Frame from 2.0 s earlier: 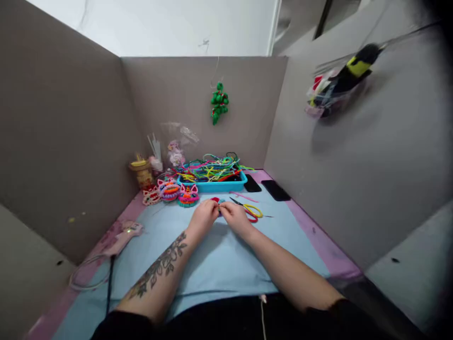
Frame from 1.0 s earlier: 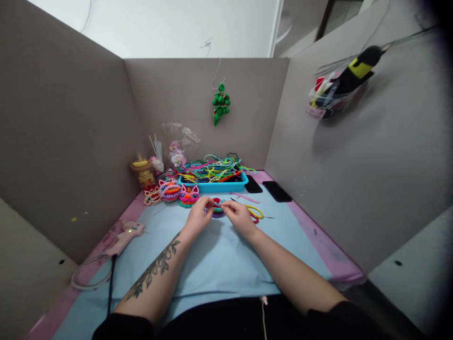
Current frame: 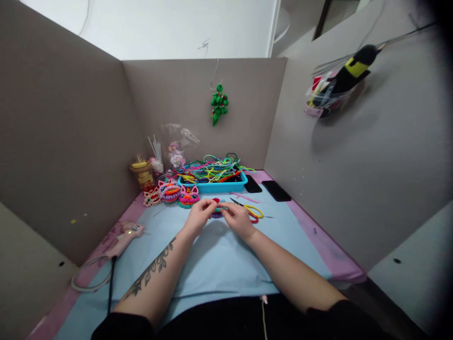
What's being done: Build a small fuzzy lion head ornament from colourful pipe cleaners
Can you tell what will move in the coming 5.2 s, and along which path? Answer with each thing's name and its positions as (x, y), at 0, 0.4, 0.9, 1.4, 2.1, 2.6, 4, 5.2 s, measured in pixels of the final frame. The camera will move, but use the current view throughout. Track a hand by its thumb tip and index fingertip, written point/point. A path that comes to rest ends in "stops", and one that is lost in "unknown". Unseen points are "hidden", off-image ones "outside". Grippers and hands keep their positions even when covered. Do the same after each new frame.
left hand: (217, 203)/(217, 207) (219, 205)/(219, 210) (219, 209)/(219, 210) (220, 211)/(221, 210) (215, 212)/(219, 213) (215, 215)/(218, 215) (215, 213)/(222, 214) (220, 204)/(217, 209)
right hand: (223, 210)/(217, 206) (224, 209)/(220, 207) (224, 212)/(220, 209) (224, 213)/(219, 210) (220, 211)/(218, 211) (220, 215)/(218, 216) (221, 211)/(217, 211) (220, 210)/(217, 203)

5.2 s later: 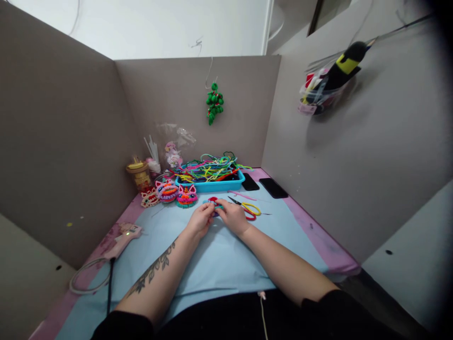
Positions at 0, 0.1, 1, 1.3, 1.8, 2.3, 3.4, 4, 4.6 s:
short dark brown pipe cleaner: (215, 206) (215, 206) (221, 211) (220, 215) stops
left hand: (217, 203)/(214, 208) (212, 199)/(211, 205) (211, 209)/(213, 212) (213, 212)/(215, 215) (211, 214)/(214, 216) (216, 217)/(212, 218) (216, 216)/(214, 216) (213, 212)/(215, 216) (214, 212)/(216, 214)
right hand: (217, 208)/(215, 201) (216, 209)/(216, 201) (221, 216)/(220, 213) (219, 218)/(217, 214) stops

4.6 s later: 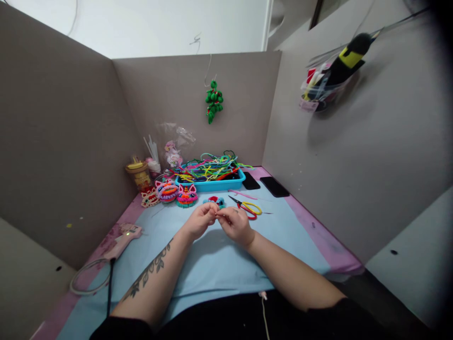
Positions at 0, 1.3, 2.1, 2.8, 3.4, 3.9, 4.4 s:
left hand: (213, 211)/(216, 214) (219, 204)/(218, 211) stops
right hand: (219, 218)/(217, 216) (221, 210)/(219, 210) (221, 207)/(217, 207) stops

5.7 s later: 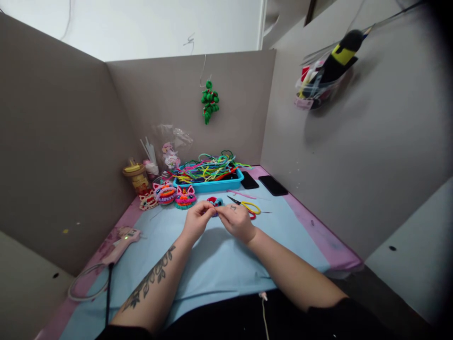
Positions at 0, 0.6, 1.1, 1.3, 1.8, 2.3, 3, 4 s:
right hand: (220, 213)/(214, 210) (223, 205)/(219, 205) (225, 204)/(219, 203) (223, 206)/(219, 203) (221, 208)/(215, 208) (221, 207)/(217, 207) (221, 207)/(218, 209) (216, 206)/(219, 210)

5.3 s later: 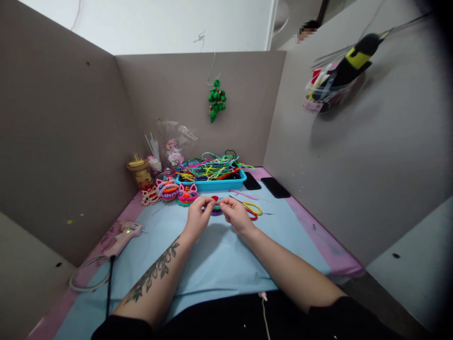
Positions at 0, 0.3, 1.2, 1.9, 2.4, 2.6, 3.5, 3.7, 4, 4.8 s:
left hand: (214, 203)/(216, 204) (219, 203)/(218, 209) (220, 206)/(221, 209) (221, 209)/(223, 213) (220, 209)/(222, 212) (220, 209)/(222, 212) (219, 210)/(221, 216) (218, 210)/(220, 216) (217, 211)/(219, 216) (217, 211)/(221, 209)

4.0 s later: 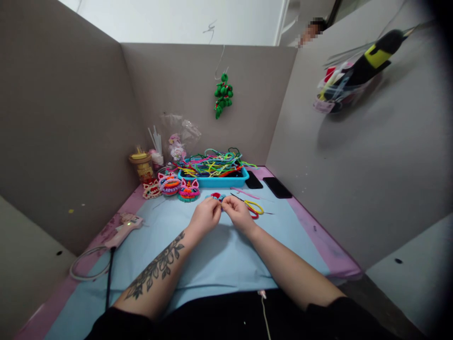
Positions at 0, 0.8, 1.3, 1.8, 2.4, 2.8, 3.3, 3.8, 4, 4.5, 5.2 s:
short dark brown pipe cleaner: (222, 204) (222, 202) (221, 201) (221, 202) (221, 201) (218, 204) (175, 180) (157, 186) (150, 188) (132, 189) (131, 190)
left hand: (219, 207)/(221, 213) (219, 207)/(223, 205) (218, 206)/(222, 205) (219, 206)/(219, 209) (215, 203)/(218, 205) (213, 204)/(213, 206) (177, 181)/(179, 183) unknown
right hand: (222, 204)/(224, 207) (222, 202)/(224, 206) (222, 202)/(224, 206) (221, 204)/(223, 207) (223, 202)/(226, 205) (223, 201)/(226, 205) (222, 206)/(221, 211) (207, 233)/(208, 235) (195, 246)/(193, 247) (161, 277)/(157, 269) (160, 275)/(156, 274)

